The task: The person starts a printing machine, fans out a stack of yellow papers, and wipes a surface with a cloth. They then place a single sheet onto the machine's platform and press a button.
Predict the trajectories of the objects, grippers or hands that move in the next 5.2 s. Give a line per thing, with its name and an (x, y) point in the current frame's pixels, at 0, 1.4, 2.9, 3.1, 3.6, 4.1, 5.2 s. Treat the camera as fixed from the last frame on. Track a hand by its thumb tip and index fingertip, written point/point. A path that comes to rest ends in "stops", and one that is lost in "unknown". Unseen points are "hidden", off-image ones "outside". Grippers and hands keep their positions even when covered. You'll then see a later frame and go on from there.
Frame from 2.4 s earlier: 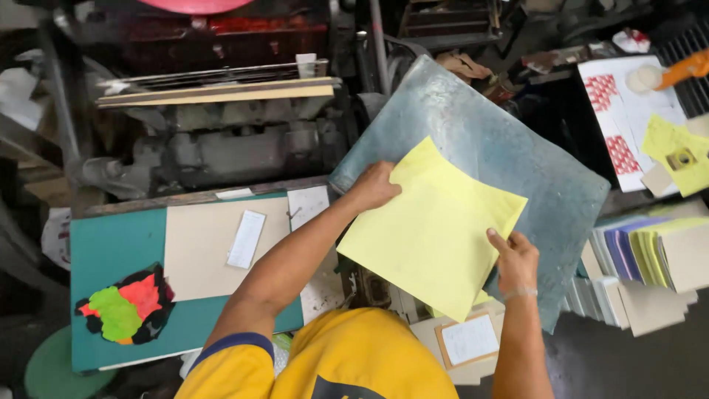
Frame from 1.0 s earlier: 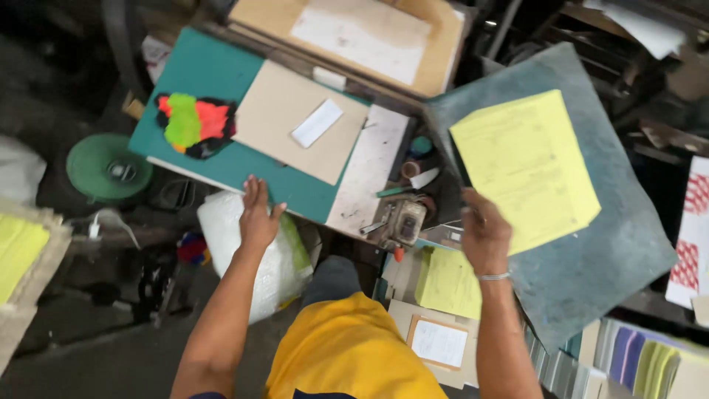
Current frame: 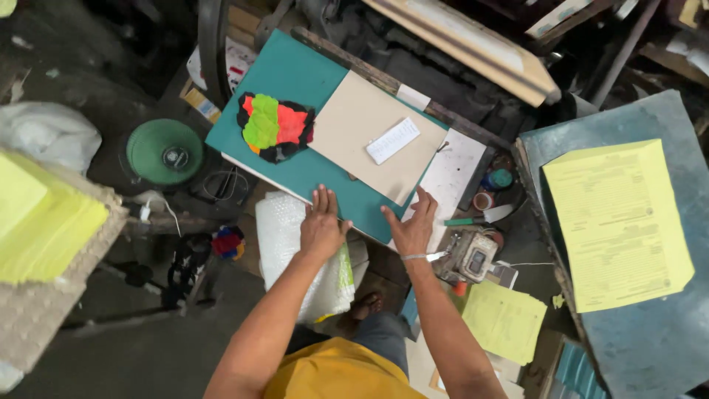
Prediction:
stack of yellow papers: (616, 224) (616, 224) (616, 224) (616, 224) (588, 245) (595, 197) (576, 190)
small white paper slip: (392, 141) (392, 141) (391, 135) (421, 179) (442, 205) stops
left hand: (348, 225)/(328, 193) (304, 261)/(299, 232) (383, 160)/(376, 136) (406, 200)/(404, 175) (406, 224)/(411, 200) (324, 168)/(319, 119) (373, 160)/(377, 132)
right hand: (383, 209)/(414, 189) (397, 196)/(425, 191) (510, 209)/(557, 207) (516, 226)/(556, 221) (622, 285)/(647, 304) (568, 233)/(609, 233) (535, 215)/(548, 200)

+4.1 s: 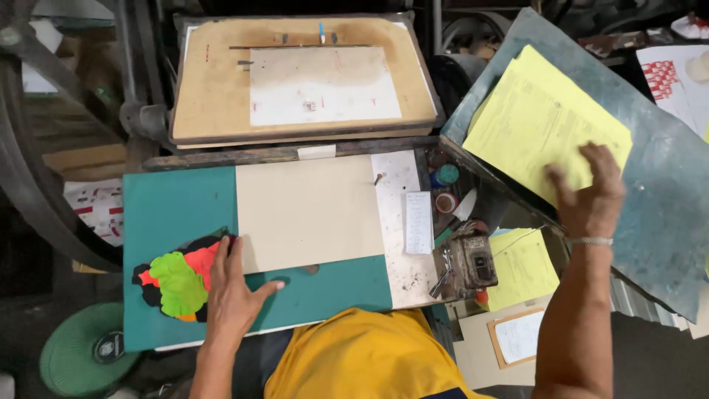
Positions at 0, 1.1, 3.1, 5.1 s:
stack of yellow papers: (547, 127) (537, 138) (511, 112) (511, 112)
single yellow printed sheet: hidden hidden (324, 59) (325, 77)
metal press lever with brown handle: (50, 67) (50, 67) hidden (107, 68)
left hand: (282, 281)/(239, 236) (328, 239)/(310, 210) unknown
right hand: (548, 174)/(583, 153) (517, 184)/(519, 165) (372, 86)/(364, 70) (499, 308)/(510, 293)

